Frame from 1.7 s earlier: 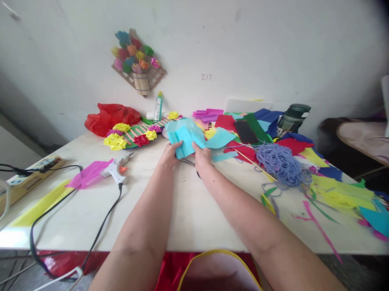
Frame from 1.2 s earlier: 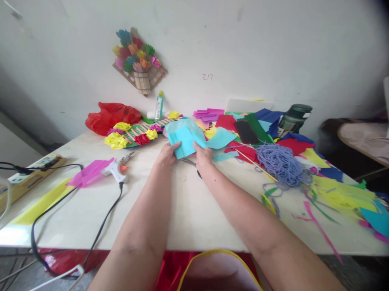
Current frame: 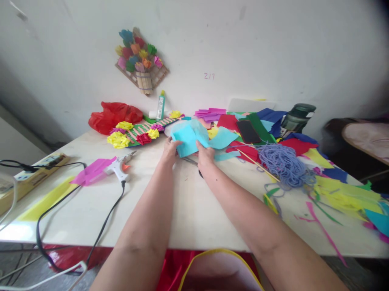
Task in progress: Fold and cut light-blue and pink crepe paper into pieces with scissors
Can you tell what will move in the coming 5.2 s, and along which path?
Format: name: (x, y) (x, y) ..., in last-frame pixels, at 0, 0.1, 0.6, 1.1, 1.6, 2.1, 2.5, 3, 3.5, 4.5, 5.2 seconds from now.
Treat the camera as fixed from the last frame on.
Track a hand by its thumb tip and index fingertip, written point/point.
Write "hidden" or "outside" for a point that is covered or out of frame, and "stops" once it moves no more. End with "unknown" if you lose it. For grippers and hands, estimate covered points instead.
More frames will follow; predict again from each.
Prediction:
left hand: (182, 141)/(177, 136) (178, 143)/(176, 139) (177, 139)/(175, 139) (177, 139)/(177, 140) (177, 139)/(177, 140) (174, 137)/(174, 140) (174, 138)/(175, 140) (177, 142)/(177, 139) (182, 142)/(181, 141) stops

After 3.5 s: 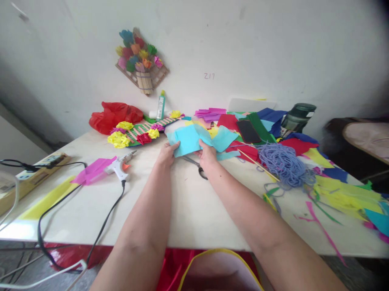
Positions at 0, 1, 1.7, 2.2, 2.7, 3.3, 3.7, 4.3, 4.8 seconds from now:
right hand: (200, 140)/(201, 139) (202, 142)/(201, 141) (199, 144)/(200, 141) (191, 148)/(193, 141) (194, 147)/(194, 142) (194, 146)/(195, 141) (198, 137)/(197, 138) (198, 141)/(198, 142) (200, 141)/(198, 144)

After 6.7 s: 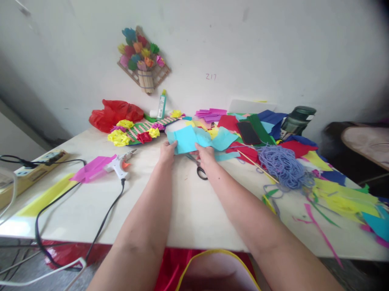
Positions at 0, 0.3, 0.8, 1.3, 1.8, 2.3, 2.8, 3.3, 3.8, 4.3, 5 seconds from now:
left hand: (179, 141)/(178, 141) (179, 140)/(177, 140) (179, 139)/(177, 141) (167, 137)/(170, 140) (175, 140)/(172, 139) (180, 138)/(179, 140) (180, 139)/(178, 142) (177, 139)/(177, 141) (176, 140)/(177, 142) (177, 142)/(177, 142) (175, 143)/(173, 143)
right hand: (195, 144)/(196, 145) (195, 144)/(196, 145) (195, 144)/(197, 145) (196, 141)/(198, 144) (197, 143)/(198, 144) (195, 142)/(198, 144) (195, 143)/(197, 145) (193, 144)/(195, 145) (197, 145)/(199, 142) (206, 139)/(208, 137) unknown

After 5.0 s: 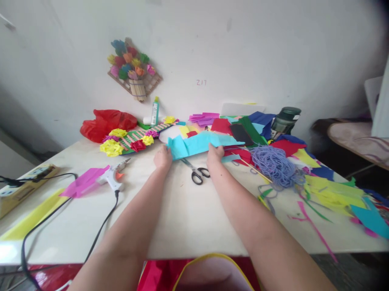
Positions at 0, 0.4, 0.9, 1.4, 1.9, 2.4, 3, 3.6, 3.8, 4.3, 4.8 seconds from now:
long light-blue crepe paper strip: (204, 142) (204, 146) (205, 148) (202, 149) stops
black-handled scissors: (194, 170) (194, 170) (194, 170) (194, 170) (204, 172) (216, 170) stops
left hand: (170, 149)/(168, 149) (169, 151)/(168, 152) (168, 148)/(166, 147) (167, 154)/(166, 153) (167, 153)/(165, 152) (166, 155)/(165, 154) (167, 156)/(164, 154) (166, 153)/(165, 141) (167, 154)/(170, 147) (165, 156)/(167, 149) (166, 156)/(168, 150)

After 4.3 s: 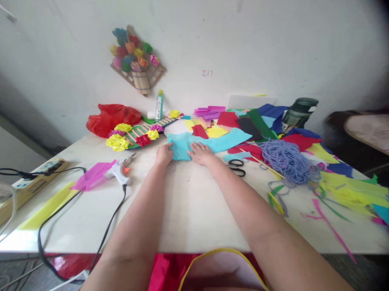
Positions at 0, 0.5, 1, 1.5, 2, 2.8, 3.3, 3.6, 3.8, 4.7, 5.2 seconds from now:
small folded light-blue crepe paper piece: (181, 147) (181, 147) (181, 147) (182, 149) (180, 148) (188, 144) (189, 144) (186, 143) (181, 141) (184, 139) (180, 157)
left hand: (171, 151)/(172, 144) (172, 150)/(173, 145) (173, 151)/(175, 145) (176, 151)/(177, 144) (171, 143)/(172, 140) (178, 143)/(178, 142) (192, 154)/(190, 147) (182, 148)/(182, 149) (179, 145)/(178, 147) (174, 136)/(178, 139) (173, 139)/(177, 139)
right hand: (188, 151)/(191, 144) (207, 147)/(211, 142) (194, 143)/(192, 142) (184, 149)/(188, 152) (184, 146)/(189, 145) (197, 139)/(197, 140) (194, 138)/(192, 139) (192, 133)/(191, 139) (191, 140)/(192, 143) (189, 140)/(194, 142) (185, 155)/(192, 152)

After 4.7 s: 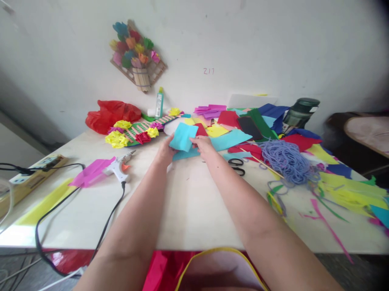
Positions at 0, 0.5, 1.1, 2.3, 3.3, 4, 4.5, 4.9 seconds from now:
small folded light-blue crepe paper piece: (184, 137) (180, 155) (181, 151) (184, 145) stops
left hand: (174, 134)/(178, 137) (173, 137)/(177, 137) (177, 140)/(173, 143) (168, 138)/(169, 134) (152, 145)/(153, 142) (147, 145)/(147, 140) (145, 145)/(145, 138) (152, 142)/(153, 136)
right hand: (188, 138)/(193, 140) (184, 153)/(192, 150) (185, 147)/(188, 147) (193, 137)/(198, 142) (188, 140)/(193, 142) stops

